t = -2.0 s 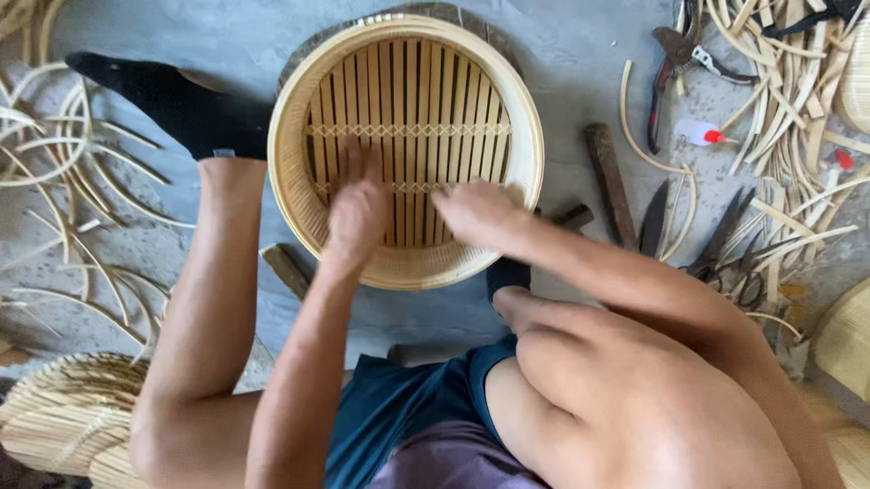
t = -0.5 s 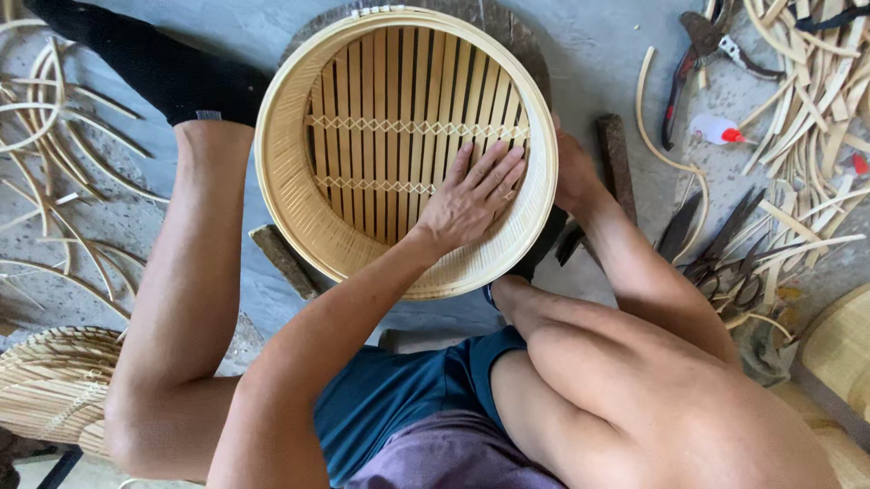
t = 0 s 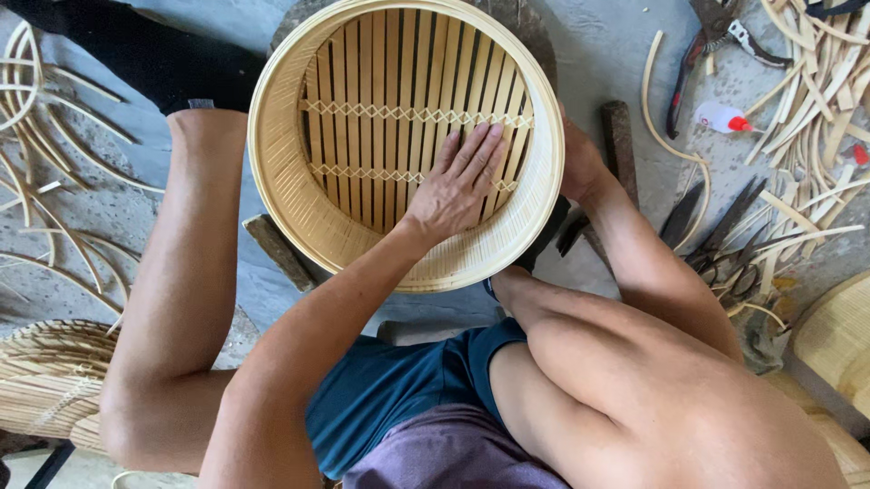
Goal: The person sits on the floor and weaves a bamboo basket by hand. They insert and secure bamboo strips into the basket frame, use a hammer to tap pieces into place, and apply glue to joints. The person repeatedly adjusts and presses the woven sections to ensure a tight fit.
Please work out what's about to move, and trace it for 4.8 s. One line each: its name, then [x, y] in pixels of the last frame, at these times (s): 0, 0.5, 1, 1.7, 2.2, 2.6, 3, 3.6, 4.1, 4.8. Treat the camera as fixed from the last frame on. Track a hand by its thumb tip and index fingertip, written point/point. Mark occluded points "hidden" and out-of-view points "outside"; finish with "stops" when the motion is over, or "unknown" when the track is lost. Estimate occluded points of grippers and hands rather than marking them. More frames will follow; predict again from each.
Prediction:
round bamboo steamer basket: [406, 139] [406, 139] [415, 133] [442, 111] [444, 108] [434, 109] [437, 121] [449, 120] [450, 125] [446, 127]
left hand: [489, 181]/[507, 132] [492, 183]/[510, 133] [489, 176]/[504, 122] [332, 157]/[340, 122] [245, 161]/[256, 146] [247, 123]/[276, 110] [252, 127]/[305, 111] stops
right hand: [555, 99]/[507, 101] [561, 92]/[503, 101] [575, 52]/[501, 71] [538, 90]/[538, 68] [601, 47]/[597, 28] [532, 53]/[550, 6] [350, 148]/[329, 139] [310, 180]/[306, 147] [304, 177]/[295, 148] [355, 183]/[306, 152]

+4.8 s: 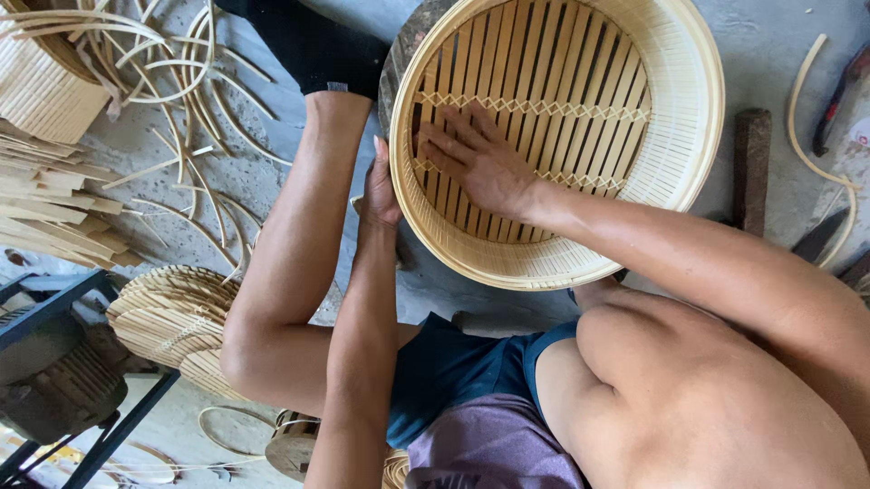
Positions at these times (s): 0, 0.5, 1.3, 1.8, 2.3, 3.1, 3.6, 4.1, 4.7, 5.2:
round bamboo steamer basket: [556, 129] [550, 124] [547, 137] [531, 137] [535, 129] [533, 127] [530, 115] [532, 68] [524, 99] [524, 99]
left hand: [372, 122]/[420, 109] [374, 116]/[422, 104] [373, 127]/[429, 117] [374, 135]/[398, 123] [382, 125]/[390, 116] [407, 163]/[404, 160] [532, 143]/[542, 100] [549, 76]/[543, 12] [225, 317]/[231, 305] outside
right hand: [456, 177]/[416, 144] [457, 165]/[424, 131] [484, 168]/[448, 144] [551, 195]/[530, 190] [711, 113]/[725, 79] [674, 106]/[682, 88] [669, 96]/[678, 86] [662, 7]/outside outside [786, 9]/outside

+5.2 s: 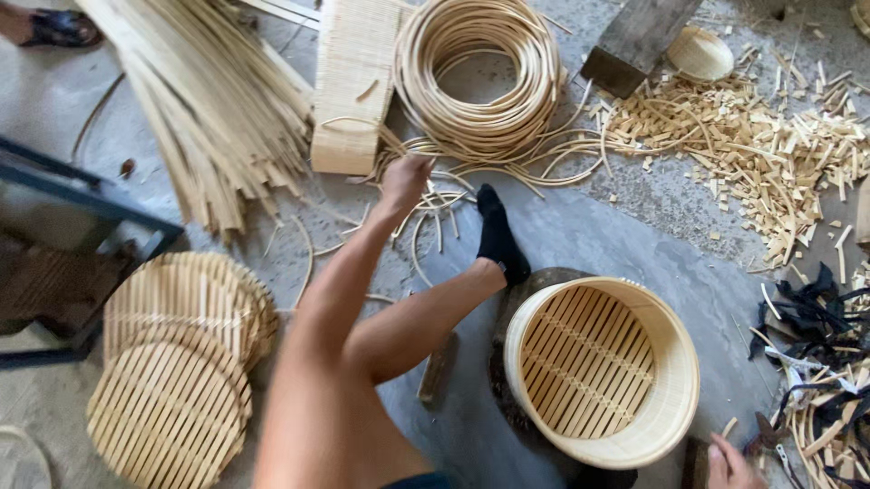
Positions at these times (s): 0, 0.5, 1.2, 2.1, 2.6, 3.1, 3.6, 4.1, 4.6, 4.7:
long curved bamboo strip: hidden [555, 30] [688, 190] [731, 277] [698, 268] [705, 274] [678, 310] [522, 469] [647, 386] [666, 393]
pruning shears with red and black handles: [769, 441] [769, 441] [769, 441] [769, 441] [769, 441] [769, 441] [762, 456] [755, 470] [752, 416] [736, 402]
left hand: [433, 160]/[431, 163] [496, 113]/[506, 107] [518, 352]/[545, 343] [548, 385]/[553, 352] [525, 362]/[532, 360] [522, 340]/[533, 336] [509, 205]/[504, 171] [658, 284]/[665, 286] [599, 312]/[602, 312] [623, 323]/[631, 315]
right hand: [705, 426]/[708, 417] [701, 400]/[705, 394] [788, 304]/[768, 281] [723, 381]/[726, 352] [738, 381]/[718, 352] [708, 376]/[694, 365] outside/[785, 486] [726, 435]/[740, 463] [729, 436]/[761, 428] [711, 412]/[725, 400]

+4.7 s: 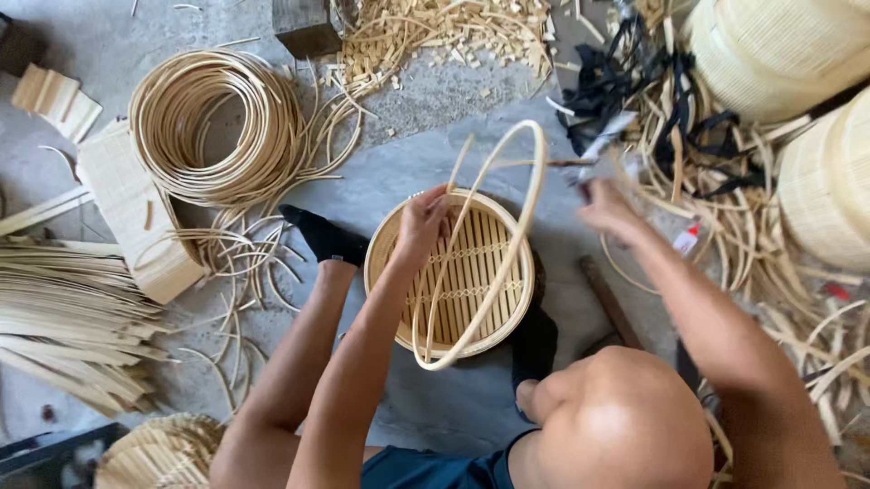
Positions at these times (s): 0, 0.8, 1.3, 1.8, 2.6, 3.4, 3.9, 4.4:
long curved bamboo strip: [523, 224] [584, 289] [468, 295] [532, 406] [422, 209] [440, 271] [471, 230] [471, 214]
pruning shears with red and black handles: [585, 183] [539, 182] [588, 192] stops
left hand: [445, 201]/[452, 189] [418, 149]/[434, 132] [329, 96]/[337, 80] [363, 191]/[376, 183] [358, 208]/[330, 193] [438, 248]/[440, 219] [442, 244]/[445, 215] [437, 231]/[443, 213]
right hand: [575, 207]/[585, 187] [530, 179]/[545, 190] [535, 112]/[530, 103] [614, 148]/[604, 135] [455, 162]/[454, 173] [433, 231]/[460, 242] [438, 245]/[447, 247] [451, 280]/[449, 285]

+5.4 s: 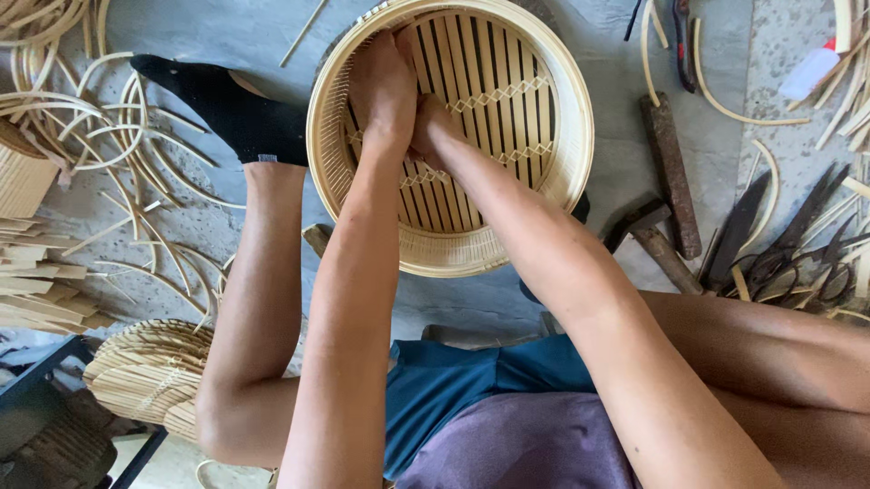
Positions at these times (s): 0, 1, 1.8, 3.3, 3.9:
round bamboo steamer basket: [450, 136] [436, 139] [440, 131] [438, 106] [444, 99]
long curved bamboo strip: [455, 14] [463, 8] [449, 2] outside outside
pruning shears with red and black handles: [682, 41] outside [526, 122] outside outside
left hand: [398, 19]/[395, 29] [404, 60]/[392, 68] [389, 43]/[381, 38] [399, 69]/[375, 2] [417, 62]/[388, 9]
right hand: [400, 111]/[395, 114] outside [527, 144]/[524, 141] [410, 11]/outside outside

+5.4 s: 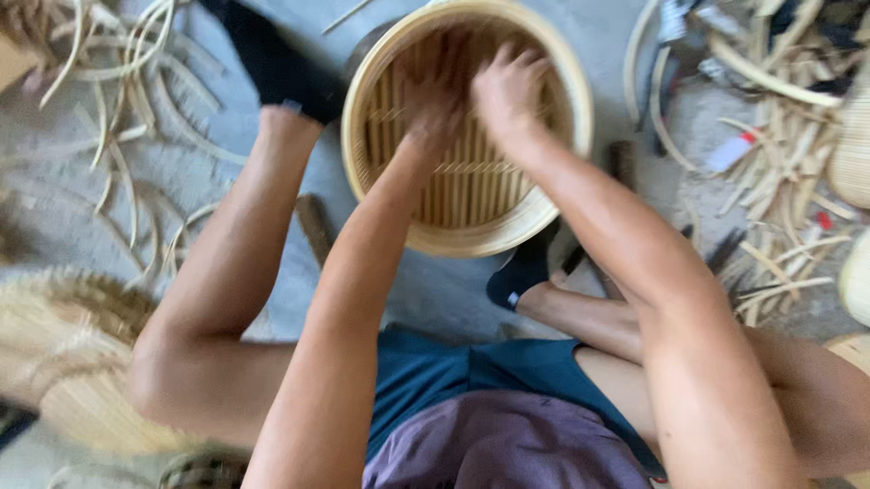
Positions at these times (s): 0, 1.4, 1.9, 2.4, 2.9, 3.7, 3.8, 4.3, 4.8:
long curved bamboo strip: [483, 34] [479, 13] stops
long dark flat bar: [621, 177] [616, 139] [625, 113] [698, 246] [682, 208] stops
hammer with wooden handle: [603, 252] [603, 252] [603, 252] [603, 252] [603, 241] [586, 268] [545, 295] [533, 295] [518, 194]
short wooden block: [314, 228] [314, 228] [314, 228] [327, 221] [312, 210] [489, 237] [489, 236] [484, 234] [473, 208]
left hand: [463, 84]/[465, 28] [472, 78]/[477, 32] [474, 57]/[477, 11] [337, 207]/[314, 190] [321, 222]/[301, 191] [486, 243]/[494, 212] [487, 246]/[498, 216] [475, 244]/[490, 217] [473, 210]/[484, 184]
right hand: [497, 83]/[498, 54] [580, 117]/[619, 94] [620, 112]/[651, 89] [624, 394]/[646, 352] [603, 332]/[609, 287] [588, 261]/[580, 211] [557, 267]/[537, 220] [536, 256]/[507, 222] [529, 201]/[512, 170]

